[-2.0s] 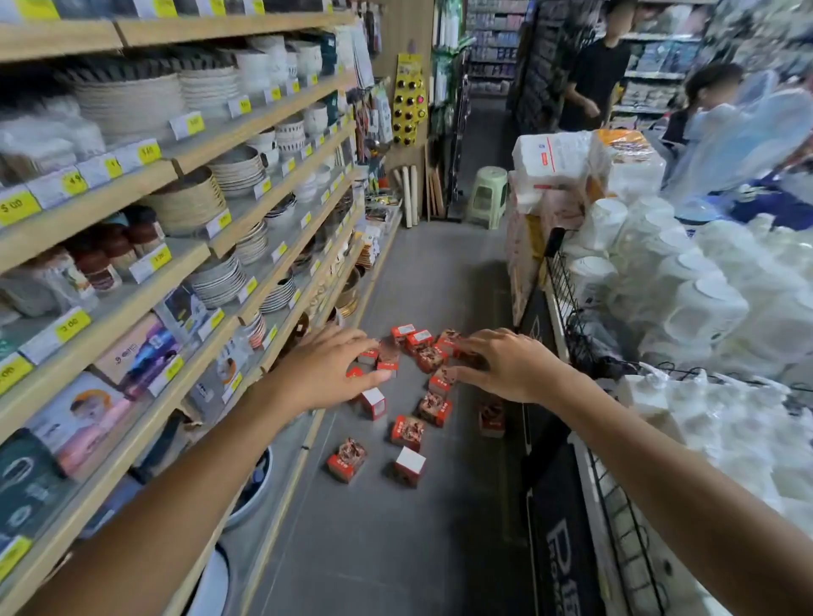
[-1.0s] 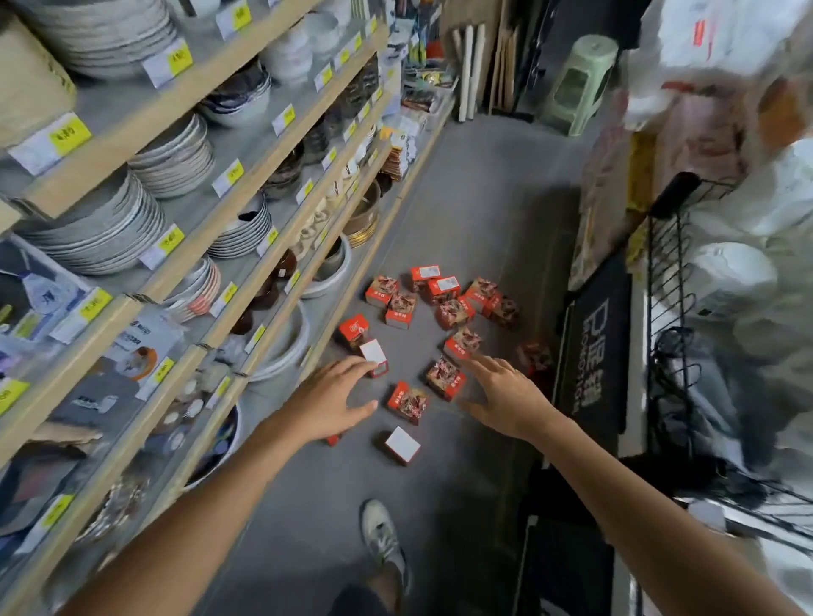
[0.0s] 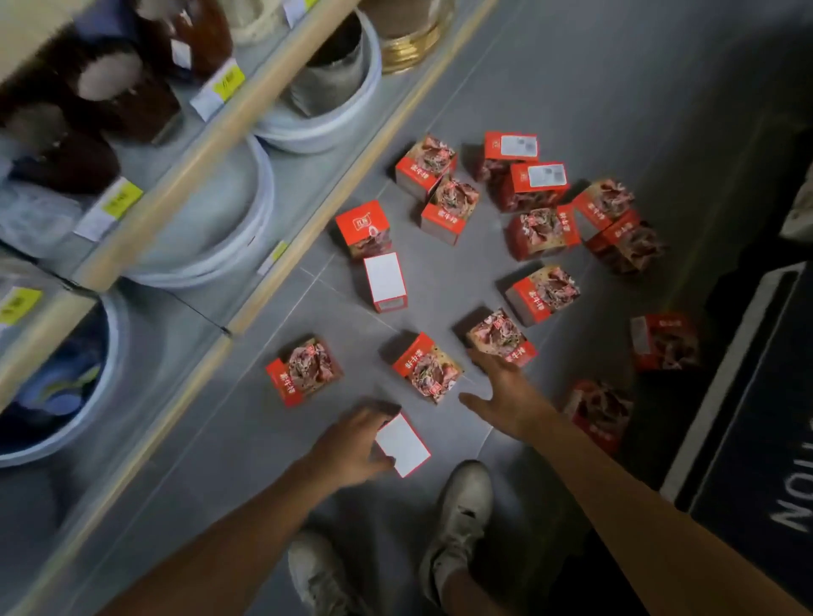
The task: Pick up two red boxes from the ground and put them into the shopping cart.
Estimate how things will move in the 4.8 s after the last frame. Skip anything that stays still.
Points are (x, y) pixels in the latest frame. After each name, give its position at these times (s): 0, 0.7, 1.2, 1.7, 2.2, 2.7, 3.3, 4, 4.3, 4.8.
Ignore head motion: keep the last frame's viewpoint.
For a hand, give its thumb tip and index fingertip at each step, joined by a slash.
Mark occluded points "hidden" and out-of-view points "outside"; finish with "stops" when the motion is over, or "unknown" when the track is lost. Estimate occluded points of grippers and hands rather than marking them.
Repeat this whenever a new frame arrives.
red snack box: (401, 445) (395, 438) (353, 403) (340, 410) (305, 377) outside hidden hidden hidden hidden
red snack box: (428, 368) (428, 368) (423, 369) (419, 384) (416, 349) (329, 142) hidden hidden hidden hidden
left hand: (398, 461)/(390, 410) (412, 435)/(375, 415) (370, 419)/(342, 376) (355, 429)/(326, 385) (319, 409)/(285, 348) outside unknown
right hand: (458, 394)/(470, 350) (440, 404)/(454, 370) (413, 375)/(441, 336) (407, 394)/(434, 365) (404, 371)/(441, 315) (236, 230)/outside unknown

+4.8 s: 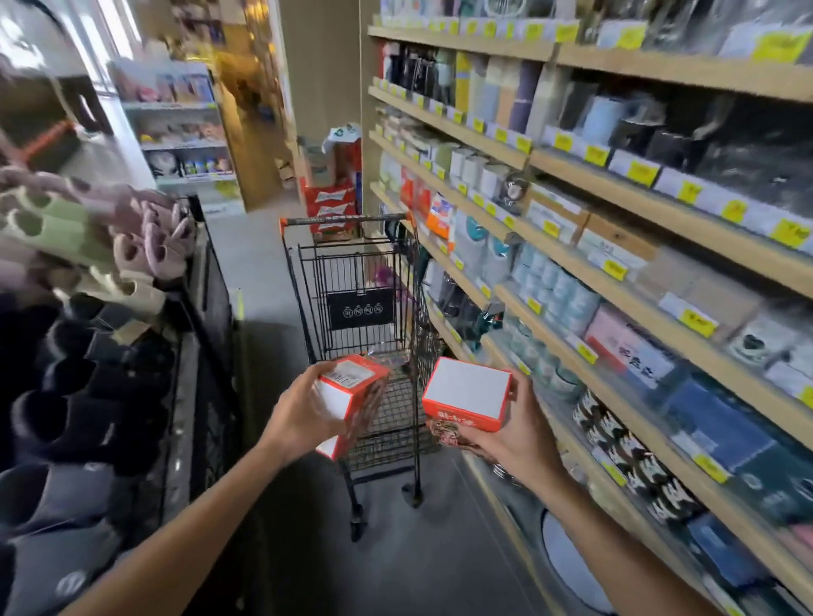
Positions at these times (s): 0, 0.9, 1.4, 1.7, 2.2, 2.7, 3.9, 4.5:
red snack box: (351, 400) (360, 365) (362, 396) (364, 404) (367, 417) (406, 452) (387, 298) hidden
red snack box: (467, 403) (414, 358) (411, 397) (413, 412) (414, 413) (419, 393) (425, 401) (425, 401)
left hand: (362, 431)/(338, 371) (371, 360)/(353, 336) (369, 385)/(356, 364) (370, 391)/(358, 370) (375, 399)/(361, 381) (405, 415)/(390, 413) (406, 221)/(414, 198) (573, 288)/(614, 263)
right hand: (461, 431)/(499, 373) (409, 359)/(426, 335) (403, 398)/(412, 380) (403, 416)/(417, 392) (399, 416)/(423, 390) (412, 387)/(424, 367) (447, 243)/(459, 219) (621, 343)/(677, 321)

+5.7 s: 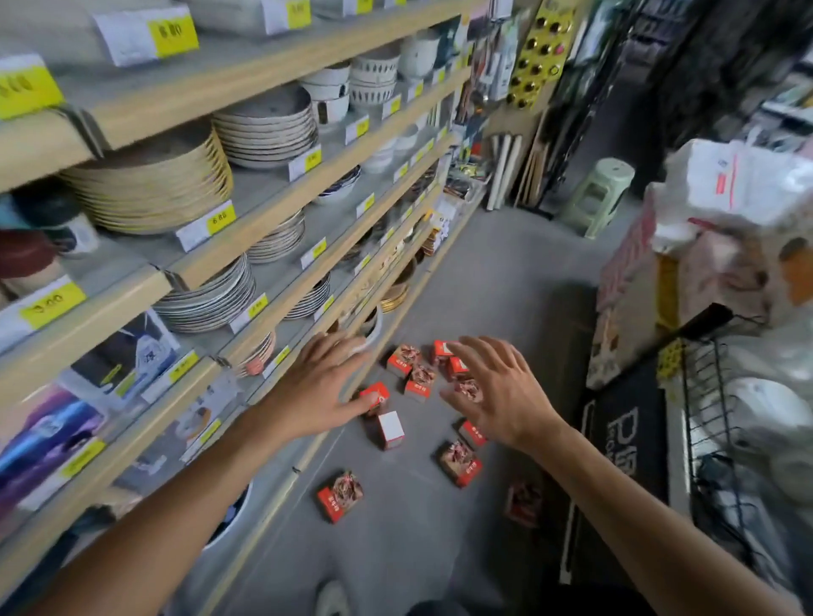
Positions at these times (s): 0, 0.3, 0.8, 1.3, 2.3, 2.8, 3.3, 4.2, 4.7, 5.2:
red snack box: (340, 495) (340, 495) (340, 495) (340, 495) (346, 495) (350, 506) (361, 465) (361, 293) (287, 276) outside
red snack box: (390, 429) (390, 429) (390, 429) (390, 429) (394, 446) (397, 452) (403, 430) (442, 264) (398, 217) (130, 443)
left hand: (376, 393)/(375, 349) (401, 383)/(400, 354) (384, 420)/(380, 404) (357, 467)/(351, 457) (356, 498)/(339, 466) (363, 504)/(351, 476) (371, 467)/(352, 438) (377, 314)/(333, 242) (331, 297)/(221, 208) unknown
right hand: (444, 384)/(450, 341) (468, 373)/(474, 346) (432, 388)/(435, 367) (382, 433)/(397, 410) (399, 464)/(399, 435) (401, 470)/(402, 442) (410, 448)/(410, 418) (442, 290)/(459, 235) (399, 262)/(410, 180) (167, 529)/(67, 376)

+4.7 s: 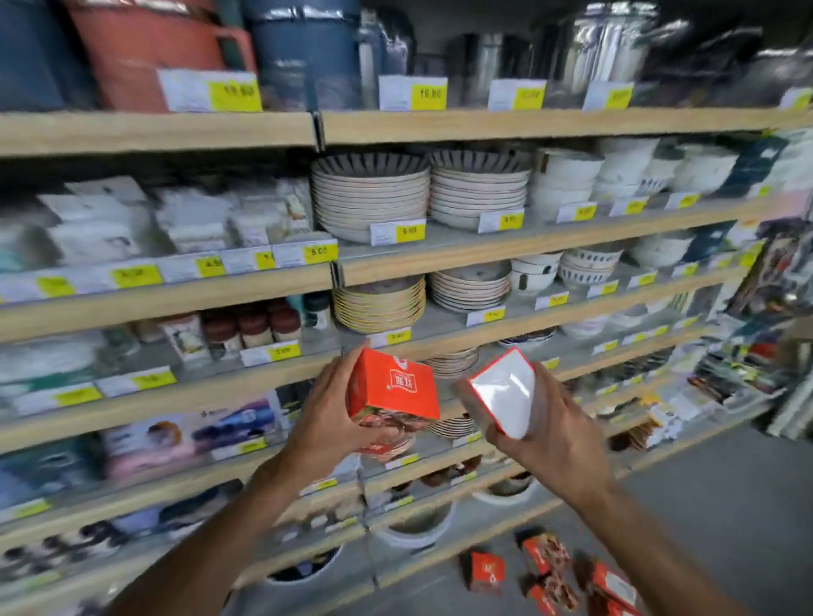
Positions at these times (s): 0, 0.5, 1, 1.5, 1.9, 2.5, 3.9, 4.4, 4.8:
red snack box: (391, 400) (14, 562) hidden hidden hidden hidden outside outside outside
red snack box: (500, 394) (219, 455) outside hidden outside outside outside outside outside
left hand: (402, 434)/(363, 339) outside unknown
right hand: (483, 435)/(528, 366) (189, 523)/(223, 404) outside unknown

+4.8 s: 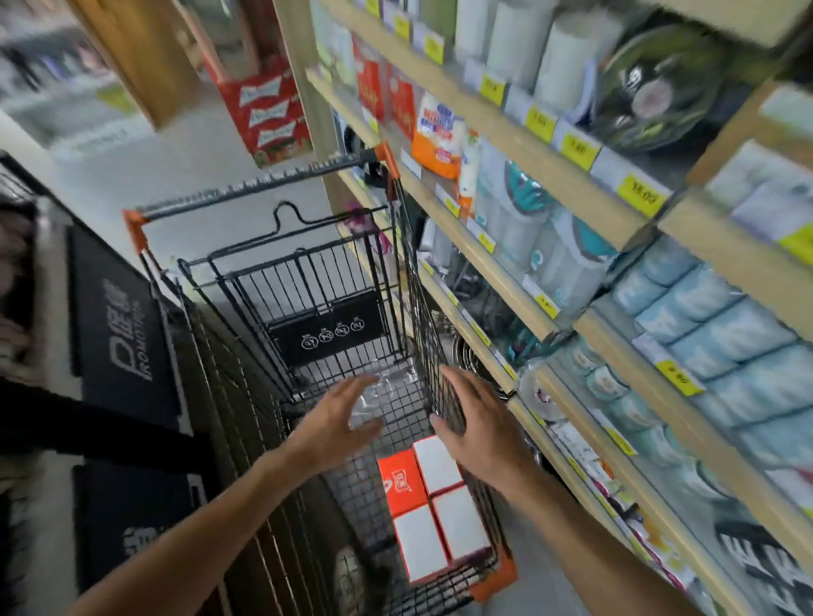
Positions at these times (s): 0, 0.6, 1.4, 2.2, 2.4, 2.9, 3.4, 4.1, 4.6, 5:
left hand: (385, 420)/(379, 375) (368, 426)/(399, 307) unknown
right hand: (432, 414)/(444, 362) (532, 433)/(553, 341) unknown

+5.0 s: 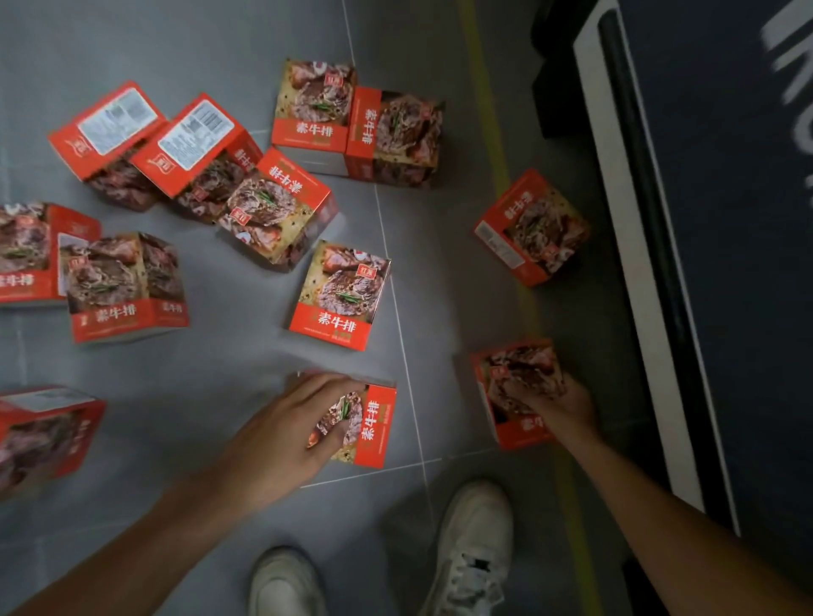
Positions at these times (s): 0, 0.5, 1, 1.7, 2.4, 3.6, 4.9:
red snack box: (357, 424) (357, 424) (357, 424) (328, 448) hidden hidden hidden
red snack box: (521, 392) (514, 424) (500, 407) (507, 426) hidden hidden hidden
left hand: (347, 422)/(367, 385) (328, 447)/(343, 372) (351, 454)/(375, 366) (320, 495)/(320, 383) unknown
right hand: (500, 389)/(528, 377) (488, 465)/(549, 376) (479, 470)/(537, 360) (473, 511)/(562, 359) unknown

